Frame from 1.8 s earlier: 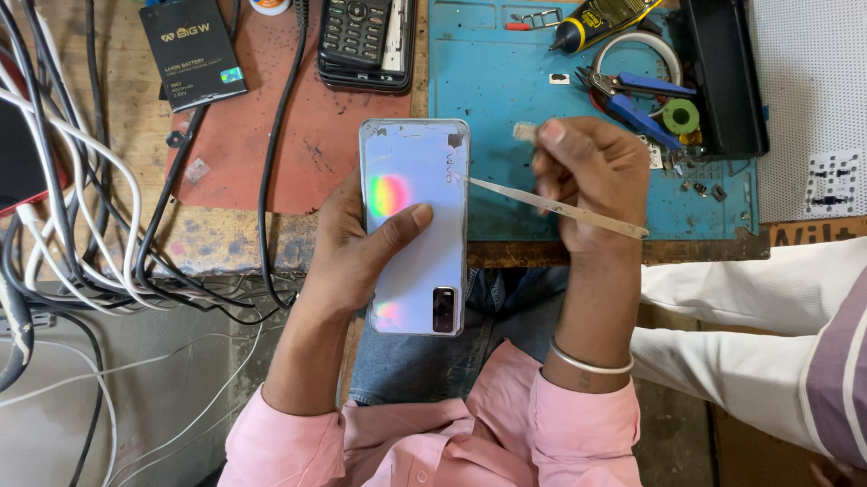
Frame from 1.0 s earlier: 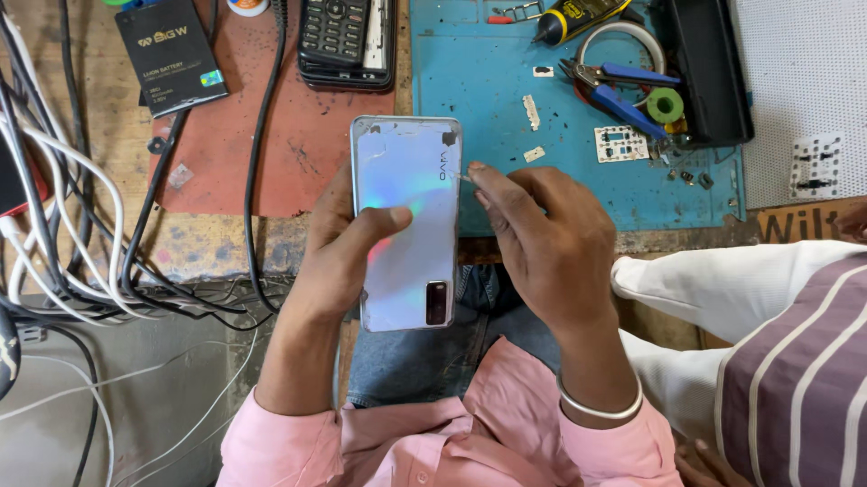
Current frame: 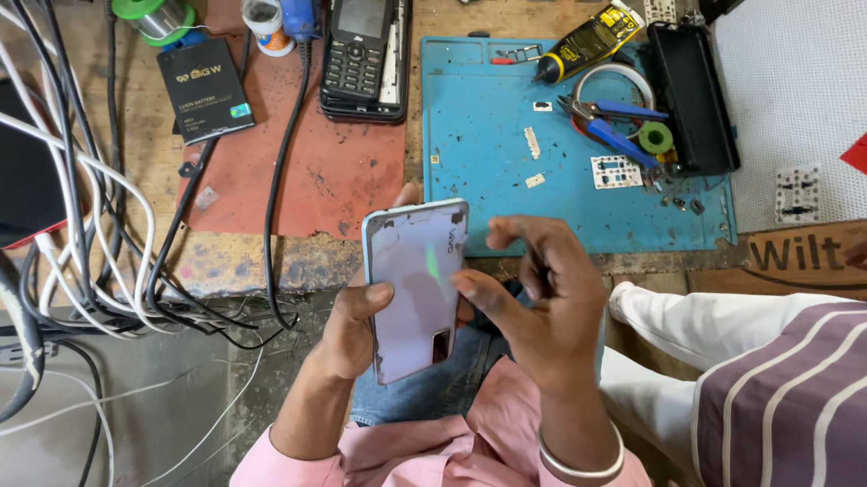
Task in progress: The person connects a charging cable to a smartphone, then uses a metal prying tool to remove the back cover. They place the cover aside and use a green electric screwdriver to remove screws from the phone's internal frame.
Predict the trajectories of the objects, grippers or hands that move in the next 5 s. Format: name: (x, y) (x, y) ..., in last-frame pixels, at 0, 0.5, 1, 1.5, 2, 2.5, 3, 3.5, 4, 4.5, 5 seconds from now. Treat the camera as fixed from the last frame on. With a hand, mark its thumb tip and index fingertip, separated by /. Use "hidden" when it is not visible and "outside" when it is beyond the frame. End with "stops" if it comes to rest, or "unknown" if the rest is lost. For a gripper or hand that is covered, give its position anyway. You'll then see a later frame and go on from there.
light blue smartphone: (413, 288) (441, 248) (438, 226) (422, 230) (386, 205) (386, 206) (384, 208) (383, 211) (385, 214) (352, 212) (337, 217)
iridescent phone back cover: (416, 291) (444, 253) (444, 239) (426, 254) (619, 214) (656, 135) (530, 183) stops
flat metal prying tweezers: (522, 166) (532, 198) (537, 163) (618, 175) (708, 188) (807, 203) (576, 231) (497, 320) (532, 295) (581, 259) (659, 203)
rectangular camera lens cover: (442, 346) (454, 318) (466, 289) (450, 299) hidden hidden hidden hidden (492, 351) (532, 175) (532, 175)
left hand: (383, 287)/(425, 203) (439, 269)/(435, 158) (435, 246)/(431, 132) (344, 191)/(413, 135) (304, 158)/(420, 149) (301, 157)/(418, 152) (297, 160)/(415, 164) (298, 164)/(412, 162) (301, 160)/(413, 151) (250, 191)/(357, 147) (244, 203)/(320, 152)
right hand: (464, 279)/(501, 234) (452, 226)/(492, 189) (439, 201)/(499, 179) (419, 229)/(446, 216) (697, 208)/(668, 210) (710, 183)/(756, 167) (598, 243)/(581, 191) (488, 320)/(498, 301) (475, 362)/(482, 341) (582, 190)/(636, 142) (492, 260)/(555, 195)

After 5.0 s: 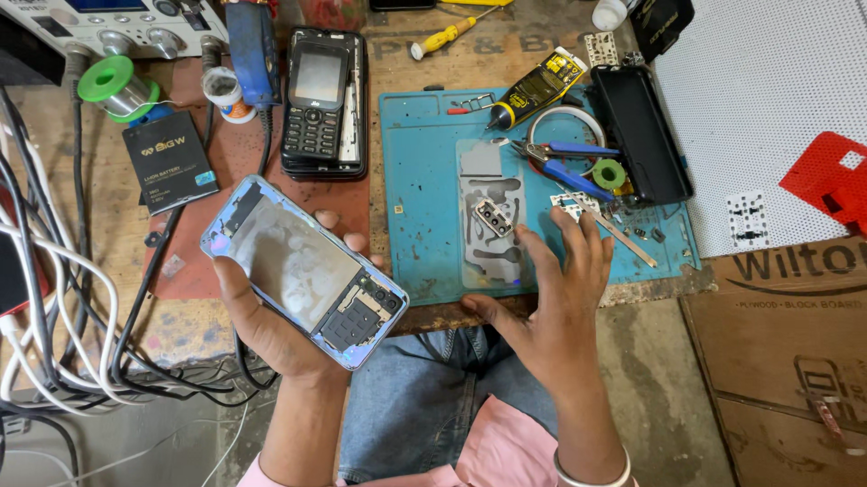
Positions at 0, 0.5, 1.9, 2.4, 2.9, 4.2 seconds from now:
light blue smartphone: (305, 272) (316, 269) (468, 273) (275, 307) (533, 250) (344, 249)
left hand: (209, 267)/(286, 210) (262, 283)/(318, 222) (289, 276)/(161, 229) (263, 297)/(180, 235) (454, 287)/(366, 197) (317, 199)/(271, 157)
right hand: (465, 300)/(518, 233) (392, 331)/(400, 281) (468, 350)/(516, 254) (332, 373)/(333, 266) (508, 342)/(570, 259) (357, 296)/(355, 236)

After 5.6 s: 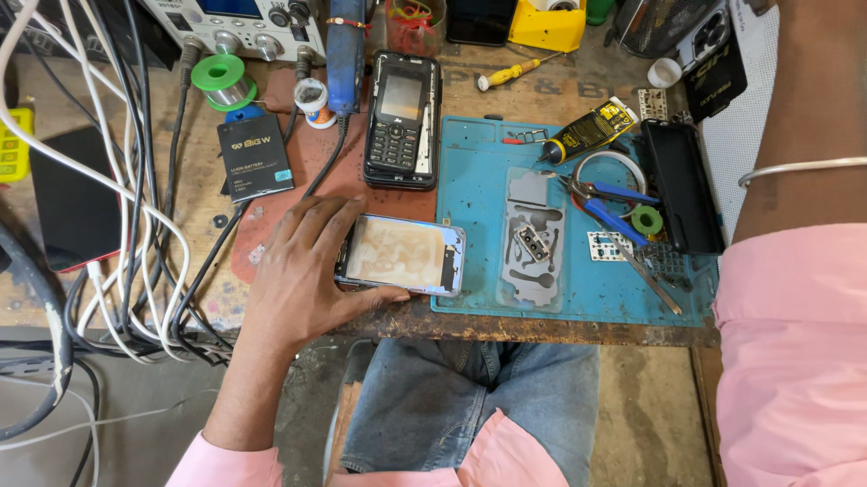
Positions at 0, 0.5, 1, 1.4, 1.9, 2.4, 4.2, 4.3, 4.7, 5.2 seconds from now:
slim dark green precision screwdriver: hidden hidden hidden (499, 234) (464, 224) (459, 214) (488, 218) stops
bright green electric screwdriver: hidden hidden hidden hidden hidden hidden hidden hidden (583, 297) (564, 413)
left hand: (401, 293)/(354, 196) (402, 294)/(353, 187) (404, 302)/(400, 257) (425, 302)/(430, 286) (421, 306)/(427, 291) (425, 304)/(426, 281) (435, 304)/(432, 278) (440, 308)/(435, 261) (451, 302)/(442, 252) (453, 298)/(440, 250)

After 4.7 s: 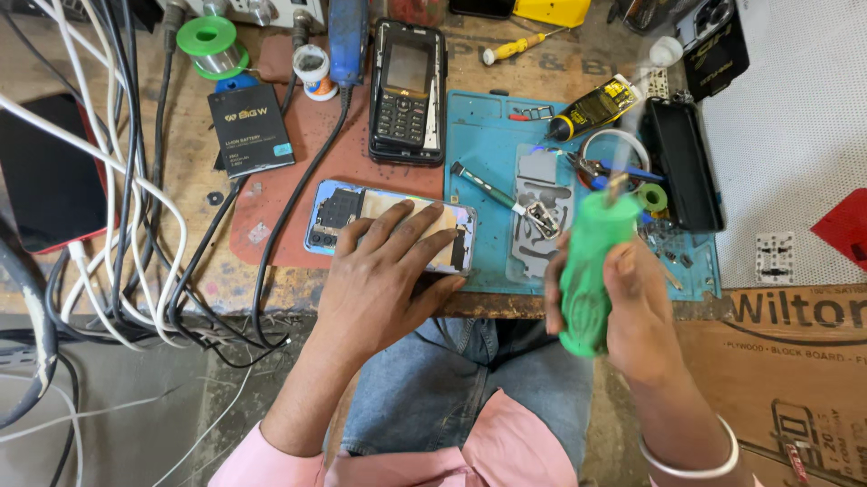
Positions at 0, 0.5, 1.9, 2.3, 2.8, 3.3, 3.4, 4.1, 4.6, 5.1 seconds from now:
bright green electric screwdriver: (596, 271) (564, 387) (480, 450) (428, 486) (524, 417) (512, 450) (509, 447) (506, 433) (506, 426) (500, 423)
left hand: (457, 281)/(447, 230) (459, 277)/(445, 228) (456, 338)/(479, 323) (264, 315)/(311, 322) (398, 431)/(389, 375) (488, 382)/(433, 284) (484, 392)/(431, 290) (486, 395)/(434, 277) (485, 386)/(434, 288) (482, 381)/(433, 296)
right hand: (640, 251)/(574, 226) (575, 365)/(544, 354) outside/(501, 421) outside/(459, 412) (539, 408)/(522, 370) (514, 408)/(477, 385) (511, 407)/(473, 394) (512, 387)/(479, 393) (515, 381)/(479, 380) (511, 380)/(474, 371)

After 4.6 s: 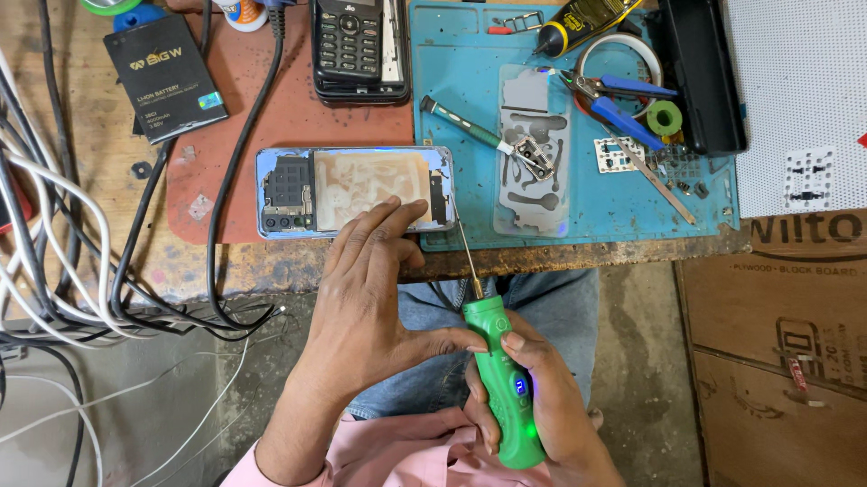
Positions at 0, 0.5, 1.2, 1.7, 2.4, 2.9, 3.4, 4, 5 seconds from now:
bright green electric screwdriver: (507, 381) (500, 378) (503, 352) (503, 338) (499, 366) (507, 360) (508, 364) (505, 371) (493, 365)
left hand: (480, 346)/(415, 244) (477, 341)/(414, 255) (479, 319)/(415, 247) (479, 306)/(412, 216) (474, 332)/(415, 239) (485, 325)/(416, 242) (485, 326)/(415, 236) (485, 331)/(416, 242) (480, 330)/(417, 243)
right hand: (514, 335)/(476, 335) (509, 335)/(470, 326) (513, 305)/(476, 310) (512, 288)/(479, 304) (502, 319)/(462, 321) (514, 310)/(477, 313) (518, 311)/(480, 321) (518, 319)/(477, 324) (507, 320)/(467, 319)

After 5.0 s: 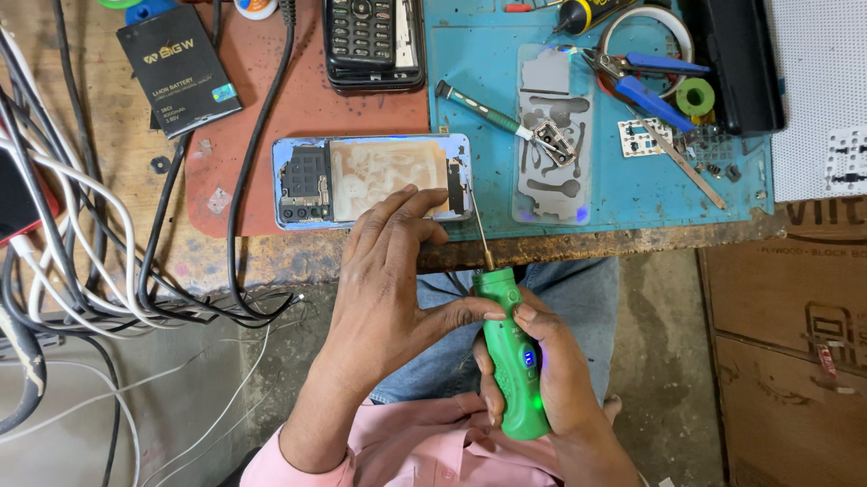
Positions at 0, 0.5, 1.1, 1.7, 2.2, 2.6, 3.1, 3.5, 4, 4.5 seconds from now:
bright green electric screwdriver: (512, 353) (497, 347) (487, 344) (477, 344) (490, 346) (505, 345) (492, 343) (489, 340) (510, 341) (515, 342)
left hand: (499, 319)/(435, 231) (488, 315)/(434, 232) (483, 318)/(434, 196) (477, 317)/(436, 205) (482, 277)/(434, 184) (485, 212)/(428, 116) (483, 212)/(424, 118) (483, 214)/(428, 123) (483, 214)/(436, 129) (481, 222)/(437, 136)
right hand: (526, 308)/(485, 306) (510, 308)/(476, 300) (501, 309)/(468, 294) (492, 311)/(459, 290) (502, 308)/(467, 296) (515, 306)/(482, 299) (499, 312)/(476, 289) (494, 312)/(474, 288) (515, 315)/(489, 289) (517, 318)/(495, 292)

